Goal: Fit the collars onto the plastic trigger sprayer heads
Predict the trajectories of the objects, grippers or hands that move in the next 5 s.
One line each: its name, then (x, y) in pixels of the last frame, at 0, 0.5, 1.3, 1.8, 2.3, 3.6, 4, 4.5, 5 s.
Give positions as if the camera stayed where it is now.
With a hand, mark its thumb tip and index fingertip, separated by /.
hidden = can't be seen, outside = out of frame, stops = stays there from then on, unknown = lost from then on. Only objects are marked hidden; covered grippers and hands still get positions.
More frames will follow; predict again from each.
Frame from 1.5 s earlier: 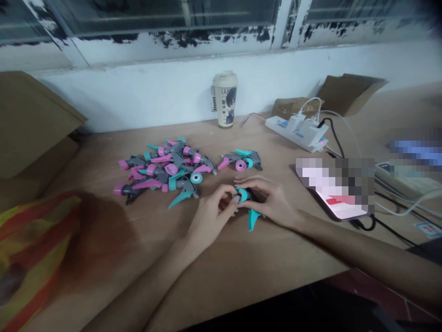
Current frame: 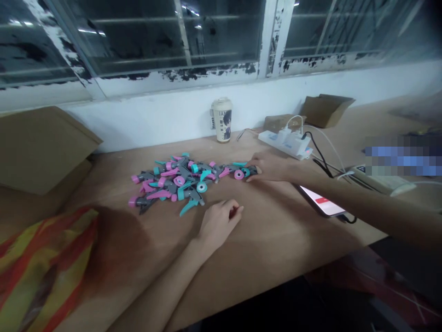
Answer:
pink and grey trigger sprayer head: (231, 171) (228, 174) (240, 197) (244, 203) (244, 205) (243, 195) stops
left hand: (240, 209)/(239, 215) (240, 210)/(239, 217) (232, 196)/(233, 195) (242, 207)/(240, 196) (244, 209)/(242, 198) (234, 208)/(234, 213) (235, 205)/(236, 210) (234, 198)/(235, 203) (240, 201)/(235, 210)
right hand: (248, 180)/(244, 168) (235, 184)/(231, 174) (238, 211)/(238, 198) (240, 212)/(234, 199) (243, 215)/(235, 204) (243, 205)/(235, 202) (240, 203)/(236, 198) (242, 201)/(241, 191) (245, 204)/(240, 191)

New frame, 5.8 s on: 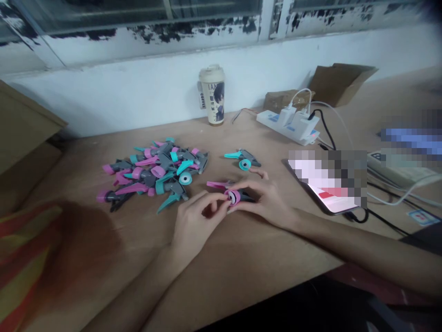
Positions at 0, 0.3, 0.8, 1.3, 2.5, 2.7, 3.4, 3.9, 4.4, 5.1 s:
pink and grey trigger sprayer head: (234, 192) (234, 194) (234, 195) (236, 196) (227, 169) (190, 146) (198, 157) stops
teal and grey trigger sprayer head: (244, 160) (244, 160) (244, 160) (244, 160) (244, 160) (244, 160) (243, 162) (241, 162) (229, 193) (227, 197)
left hand: (226, 203)/(226, 203) (227, 204)/(226, 202) (228, 206)/(228, 206) (228, 205)/(227, 208) (214, 190)/(213, 196) (220, 195)/(219, 202) (219, 196)/(215, 189) (221, 196)/(217, 190) (221, 201)/(223, 191) (227, 207)/(226, 197)
right hand: (231, 212)/(229, 193) (229, 213)/(228, 196) (230, 212)/(228, 198) (229, 209)/(226, 201) (215, 185)/(217, 172) (172, 158)/(176, 147) (230, 168)/(225, 157) (241, 173)/(234, 163) (226, 206)/(223, 194) (225, 214)/(218, 201)

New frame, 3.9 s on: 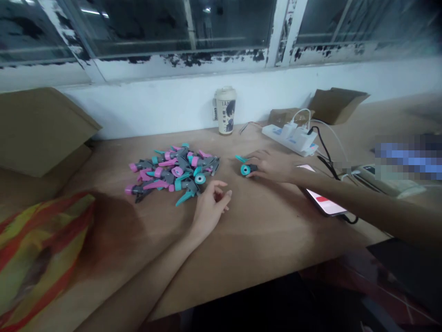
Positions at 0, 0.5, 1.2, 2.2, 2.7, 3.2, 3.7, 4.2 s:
teal and grey trigger sprayer head: (247, 167) (237, 192) (235, 195) (240, 193) (237, 187) stops
left hand: (231, 192)/(228, 187) (231, 197)/(232, 189) (236, 202)/(235, 194) (226, 194)/(227, 196) (233, 191)/(232, 195) (232, 193)/(235, 193) (233, 198)/(233, 200) (234, 197)/(234, 196)
right hand: (248, 175)/(242, 166) (235, 201)/(232, 192) (234, 207)/(228, 196) (236, 199)/(239, 193) (237, 196)/(234, 185) (237, 198)/(233, 188) stops

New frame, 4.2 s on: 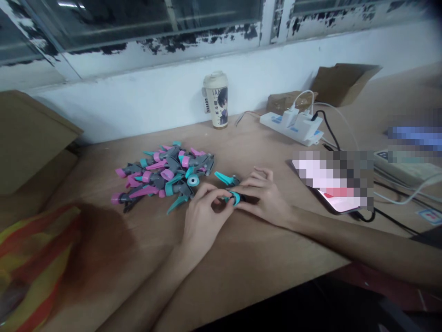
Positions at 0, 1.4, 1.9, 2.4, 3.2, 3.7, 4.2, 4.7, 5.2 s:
teal and grey trigger sprayer head: (234, 191) (211, 165) (194, 159) (204, 150) stops
teal and grey trigger sprayer head: (181, 193) (181, 193) (181, 193) (181, 200) (239, 200) (247, 213) (246, 213) stops
pile of pink and teal sprayer heads: (162, 173) (160, 174) (161, 166) (161, 168) (156, 166) stops
right hand: (234, 204)/(230, 193) (196, 176)/(203, 150) (178, 168)/(186, 149) (168, 196)/(175, 179) (228, 208)/(223, 193) (239, 222)/(233, 207) (236, 222)/(231, 205) (235, 220)/(229, 205) (233, 216)/(227, 205)

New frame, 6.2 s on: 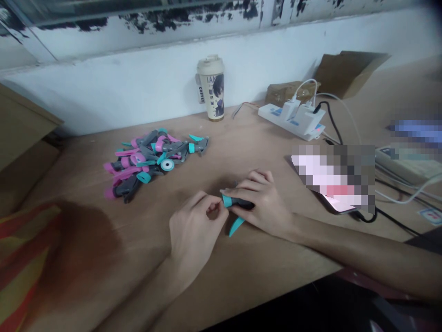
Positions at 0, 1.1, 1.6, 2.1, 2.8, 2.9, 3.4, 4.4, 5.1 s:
teal and grey trigger sprayer head: (198, 145) (198, 145) (198, 145) (198, 145) (198, 145) (198, 145) (198, 145) hidden (222, 184)
teal and grey trigger sprayer head: (237, 206) (238, 201) (240, 202) (240, 202) (239, 203) (239, 202) (237, 194) (253, 140) (253, 140)
left hand: (219, 207)/(220, 211) (219, 200)/(217, 204) (222, 204)/(223, 204) (223, 205)/(225, 206) (224, 204)/(224, 203) (224, 202)/(224, 202) (221, 193)/(222, 194) (216, 199)/(221, 203) (211, 194)/(207, 187)
right hand: (231, 204)/(223, 197) (230, 211)/(224, 191) (230, 210)/(223, 193) (231, 207)/(223, 191) (230, 208)/(223, 194) (230, 206)/(223, 194) (229, 198)/(222, 184) unknown

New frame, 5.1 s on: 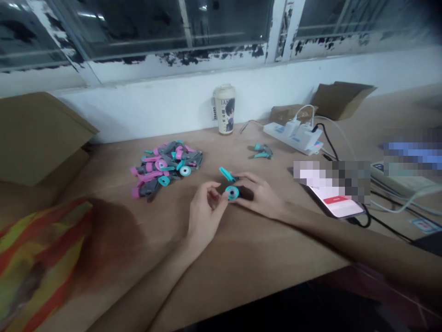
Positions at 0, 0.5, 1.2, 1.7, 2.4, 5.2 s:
teal and grey trigger sprayer head: (233, 188) (235, 196) (224, 191) (213, 192) (172, 184) hidden
teal and grey trigger sprayer head: (261, 151) (261, 151) (261, 151) (238, 153) (158, 182) hidden
pile of pink and teal sprayer heads: (164, 167) (164, 167) (164, 167) (164, 167) (164, 164) (231, 159)
left hand: (226, 195)/(222, 189) (231, 198)/(232, 194) (223, 198)/(223, 193) (182, 177)/(185, 174) (156, 167)/(162, 168) (229, 141)/(223, 133)
right hand: (233, 198)/(230, 188) (236, 210)/(230, 196) (237, 193)/(234, 179) (229, 158)/(236, 149) (159, 206)/(170, 168) (252, 166)/(252, 139)

